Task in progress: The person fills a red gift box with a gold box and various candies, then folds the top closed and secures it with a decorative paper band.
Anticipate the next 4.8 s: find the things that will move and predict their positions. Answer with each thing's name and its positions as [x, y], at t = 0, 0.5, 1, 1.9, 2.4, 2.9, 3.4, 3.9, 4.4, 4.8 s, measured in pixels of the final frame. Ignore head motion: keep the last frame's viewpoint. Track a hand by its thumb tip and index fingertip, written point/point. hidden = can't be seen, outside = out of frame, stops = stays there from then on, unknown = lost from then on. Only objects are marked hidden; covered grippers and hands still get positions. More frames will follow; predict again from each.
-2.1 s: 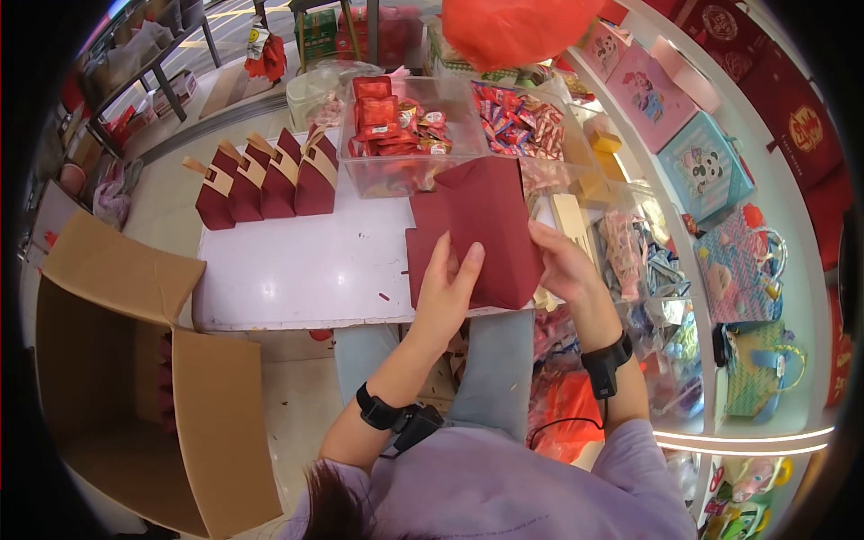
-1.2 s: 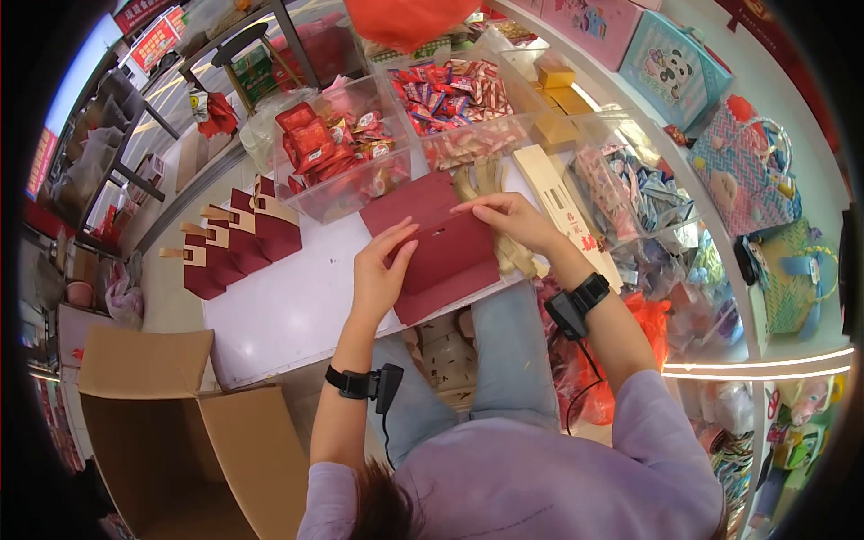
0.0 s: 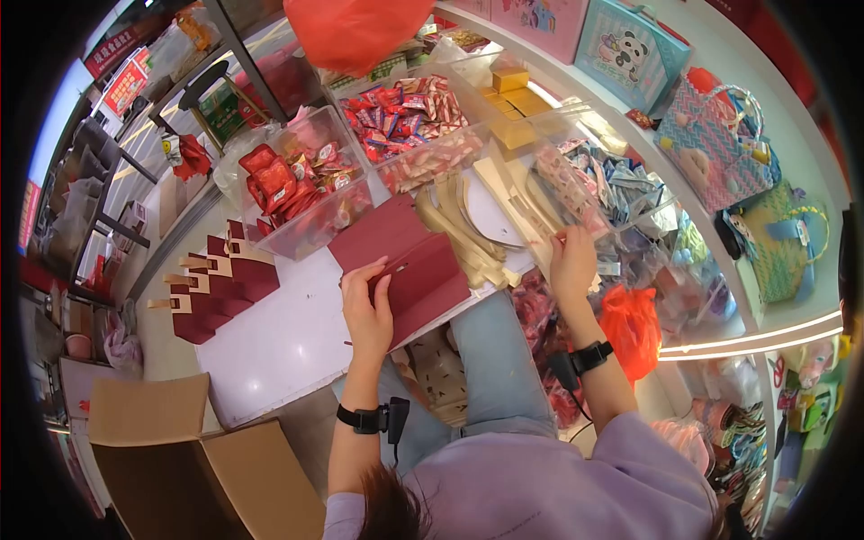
dark red gift box: [421, 279] [411, 281] [408, 276] [407, 288] [415, 286] [402, 267] [391, 255] [396, 276] stops
cream printed paper band: [527, 216] [373, 274] [376, 290] [379, 304] [389, 308] [368, 297] [334, 310] [350, 282] [357, 275] [372, 276]
left hand: [383, 277]/[380, 268] [379, 279]/[370, 254] [382, 278]/[383, 260] [387, 273]/[381, 265] [419, 299]/[379, 255] [393, 295]/[303, 290] [414, 289]/[307, 243] [428, 292]/[415, 259] [422, 295]/[399, 255] [412, 274]/[397, 258]
right hand: [552, 241]/[562, 233] [441, 303]/[435, 275] [432, 311]/[431, 283] [416, 279]/[397, 252] [417, 281]/[407, 252] [415, 253]/[411, 251] [418, 275]/[401, 258] [447, 309]/[447, 305] [432, 288]/[430, 279] [436, 286]/[434, 282]

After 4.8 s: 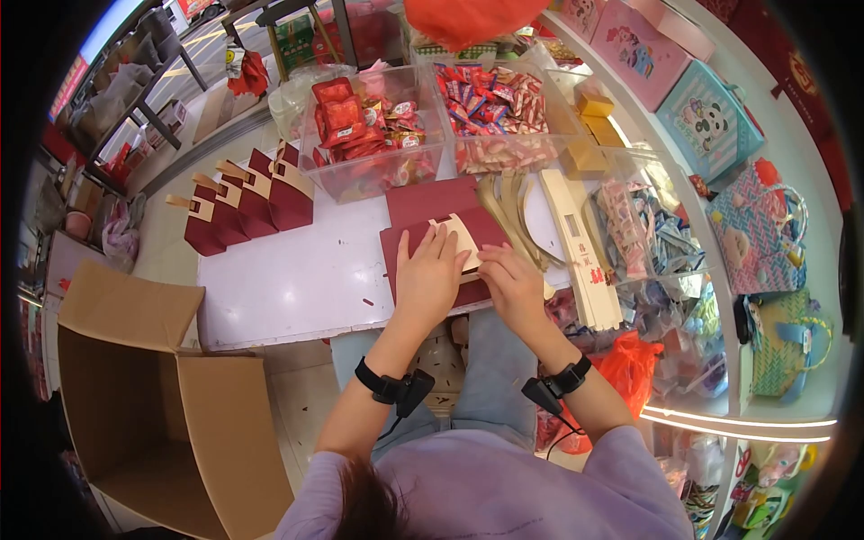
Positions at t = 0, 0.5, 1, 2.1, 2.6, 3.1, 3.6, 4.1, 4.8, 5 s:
left hand: [464, 254]/[453, 234] [460, 271]/[464, 253] [460, 269]/[463, 254] [462, 277]/[461, 254] stops
right hand: [485, 273]/[486, 268] [485, 275]/[489, 271] [478, 264]/[486, 258] [481, 275]/[470, 261] [479, 276]/[471, 264] [477, 272]/[472, 261] [478, 269]/[476, 262] [475, 268]/[476, 260] [478, 266]/[472, 251] [475, 266]/[470, 253]

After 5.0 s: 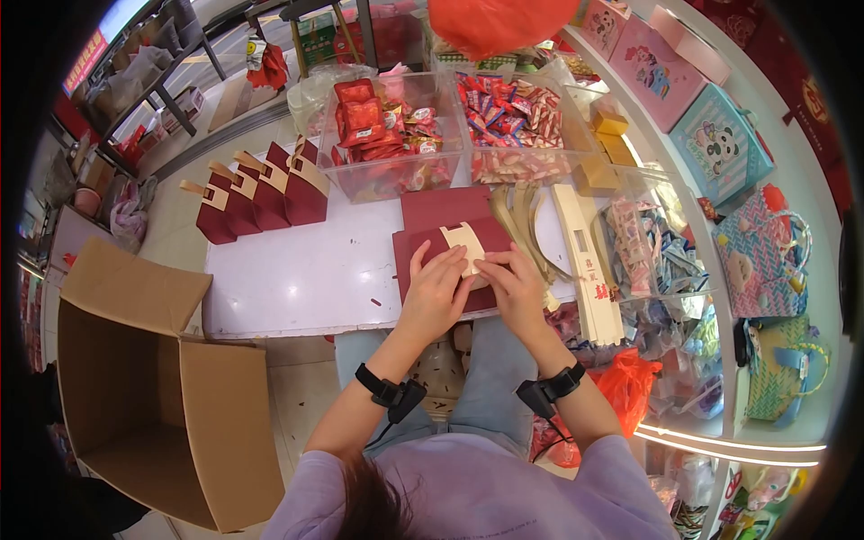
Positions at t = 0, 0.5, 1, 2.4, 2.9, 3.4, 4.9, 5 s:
left hand: [469, 278]/[466, 264] [470, 275]/[468, 264] [468, 277]/[467, 266] [450, 276]/[463, 245] [451, 278]/[465, 245] [452, 275]/[464, 248] [462, 270]/[467, 251] [462, 270]/[467, 251]
right hand: [485, 274]/[481, 261] [484, 271]/[481, 258] [487, 273]/[485, 260] [481, 275]/[485, 244] [481, 275]/[485, 242] [495, 271]/[486, 243] [488, 298]/[493, 252] [490, 287]/[496, 246]

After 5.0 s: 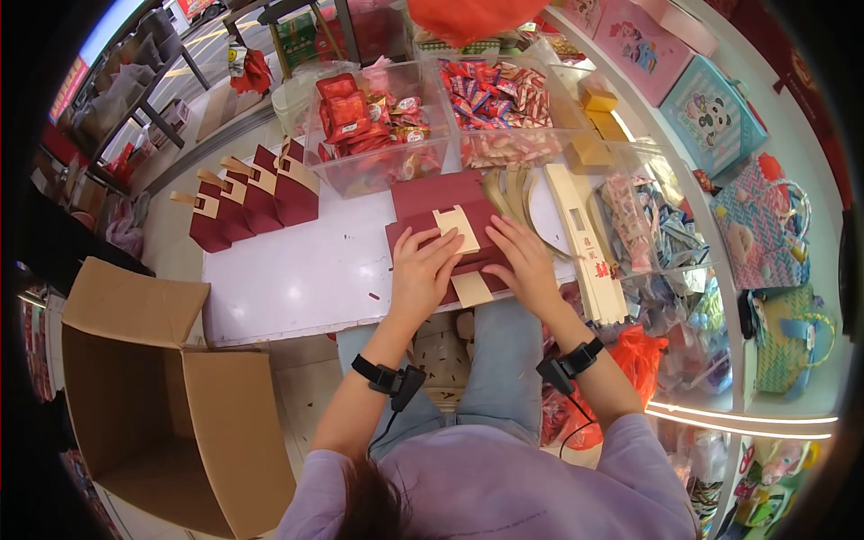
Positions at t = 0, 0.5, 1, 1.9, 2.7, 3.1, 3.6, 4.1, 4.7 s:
left hand: [457, 257]/[461, 238] [456, 257]/[460, 236] [454, 258]/[460, 238] [461, 269]/[454, 233] [450, 263]/[446, 244] [450, 256]/[445, 251] stops
right hand: [487, 272]/[490, 230] [507, 291]/[498, 275] [477, 260]/[483, 252] [469, 264]/[468, 236] [468, 262]/[467, 237] [465, 264]/[467, 244] [468, 263]/[467, 249] [470, 269]/[463, 256] [470, 268]/[465, 259]

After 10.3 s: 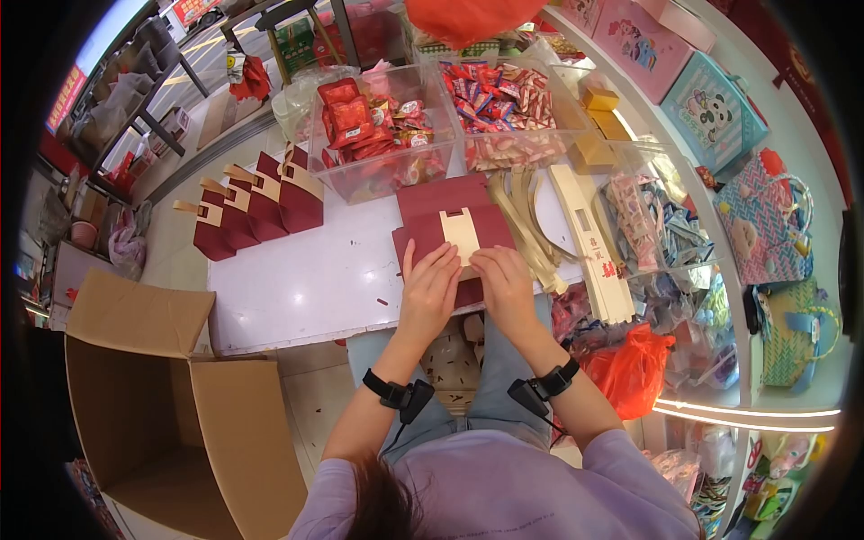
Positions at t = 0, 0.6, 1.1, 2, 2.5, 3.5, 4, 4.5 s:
dark red gift box: [459, 243] [458, 244] [458, 244] [462, 246] [462, 246] [457, 272] [454, 264] [461, 252]
cream printed paper band: [459, 236] [460, 236] [460, 238] [463, 246] [465, 247] [439, 250] [453, 265] [460, 255]
left hand: [457, 271]/[456, 263] [457, 268]/[455, 263] [458, 261]/[455, 256] [420, 248]/[412, 238] [421, 271]/[413, 272] [462, 289]/[446, 264] [399, 237]/[408, 231] [418, 236]/[428, 226]
right hand: [477, 268]/[476, 258] [479, 264]/[479, 257] [481, 257]/[482, 250] [497, 242]/[499, 238] [505, 264]/[514, 259] [470, 295]/[488, 274] [498, 238]/[506, 211] [503, 238]/[495, 220]

